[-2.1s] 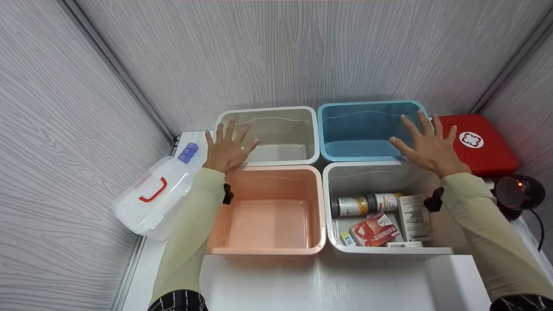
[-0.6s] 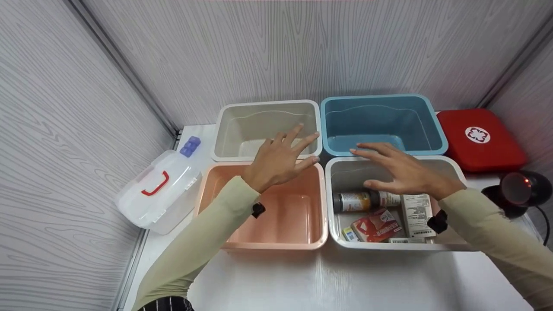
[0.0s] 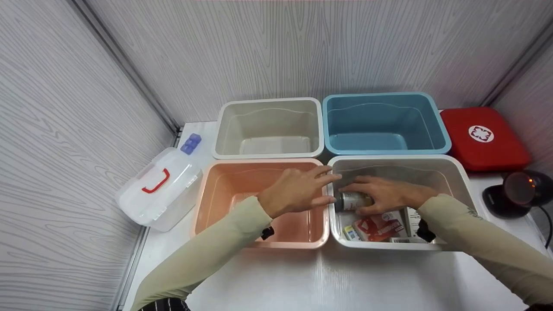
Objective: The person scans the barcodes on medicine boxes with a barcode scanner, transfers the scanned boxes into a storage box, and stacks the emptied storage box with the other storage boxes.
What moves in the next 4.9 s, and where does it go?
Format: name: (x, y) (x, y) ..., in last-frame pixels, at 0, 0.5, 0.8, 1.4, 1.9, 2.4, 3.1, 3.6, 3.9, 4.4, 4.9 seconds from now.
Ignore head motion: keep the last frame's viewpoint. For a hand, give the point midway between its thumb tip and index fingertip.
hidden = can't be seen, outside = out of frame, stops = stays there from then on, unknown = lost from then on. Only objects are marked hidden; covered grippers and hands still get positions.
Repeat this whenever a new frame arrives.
medicine bottle with gray cap and white-orange label: (353, 201) (349, 203) (349, 202) (377, 184) (423, 158) (475, 149) (495, 177) (493, 188) (495, 195) (503, 200) (509, 159)
left hand: (334, 183) (334, 196) stops
right hand: (344, 197) (339, 201) (341, 200) (366, 175) (421, 153) (477, 150) (492, 174) (486, 188) (491, 189) (505, 192) (507, 152)

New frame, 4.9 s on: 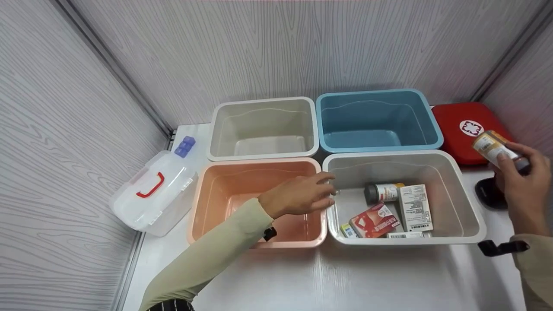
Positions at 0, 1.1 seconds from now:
medicine bottle with gray cap and white-orange label: (499, 152) (361, 110)
right hand: (498, 146) (360, 102)

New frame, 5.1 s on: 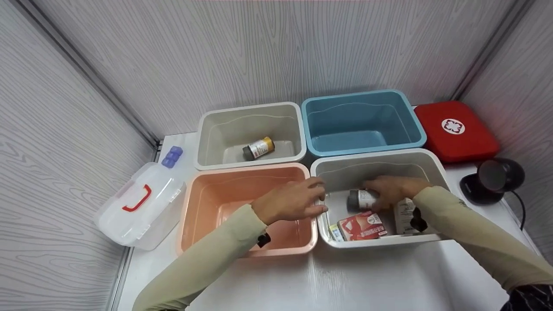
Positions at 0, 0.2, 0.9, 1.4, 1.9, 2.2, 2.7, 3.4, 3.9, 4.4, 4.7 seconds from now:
medicine bottle with gray cap and white-orange label: (367, 200) (367, 192) (398, 164) (440, 142) (456, 145) (465, 144) (478, 159) (471, 187) (468, 188) (460, 145) (415, 124)
right hand: (363, 196) (363, 191) (391, 155) (438, 140) (449, 145) (460, 142) (477, 154) (475, 182) (474, 182) (457, 141) (412, 118)

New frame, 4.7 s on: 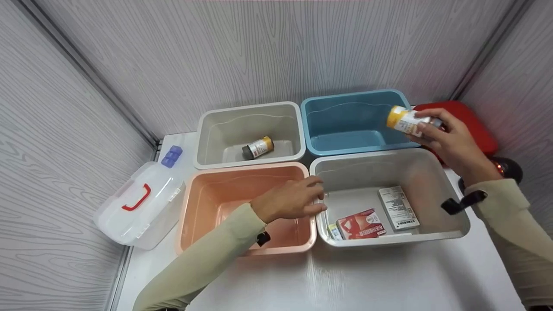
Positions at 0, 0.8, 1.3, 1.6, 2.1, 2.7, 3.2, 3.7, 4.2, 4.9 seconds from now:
medicine bottle with gray cap and white-orange label: (414, 123) (295, 133) (277, 150) stops
red and white medicine box: (361, 225) (361, 225) (361, 225) (361, 225) (361, 225) (361, 226) (359, 204) (370, 173) (387, 162) (421, 152)
right hand: (411, 117) (293, 121) (276, 125) (294, 134) (335, 198) (347, 222) (348, 197) (366, 166) (395, 158) (424, 149)

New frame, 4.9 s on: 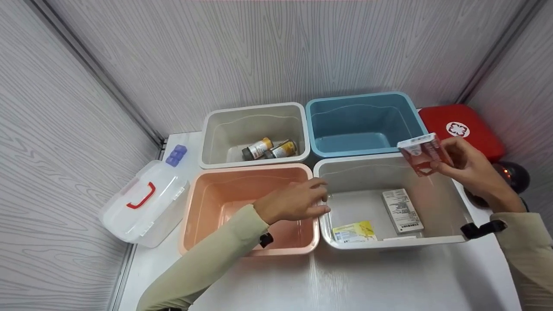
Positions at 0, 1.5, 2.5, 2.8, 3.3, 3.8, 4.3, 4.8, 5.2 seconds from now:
red and white medicine box: (426, 155) (475, 183) (466, 180) (471, 176) (475, 127) (404, 111) (355, 125) (347, 145) (347, 145)
right hand: (430, 152) (479, 177) (465, 177) (472, 170) (483, 120) (412, 101) (357, 113) (351, 119) (345, 176)

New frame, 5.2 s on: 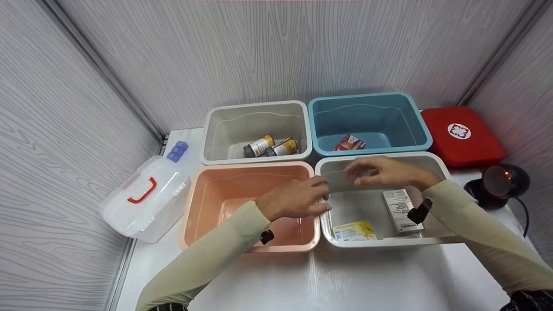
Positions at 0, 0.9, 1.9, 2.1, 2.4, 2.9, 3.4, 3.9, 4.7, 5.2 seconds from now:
yellow and white medicine box: (354, 232) (354, 233) (362, 174) (374, 164) (387, 159) (398, 159) (441, 148) (472, 155) (465, 169) (468, 168)
right hand: (346, 174) (359, 228) (366, 171) (376, 163) (383, 149) (402, 148) (447, 140) (486, 148) (466, 167) (473, 167)

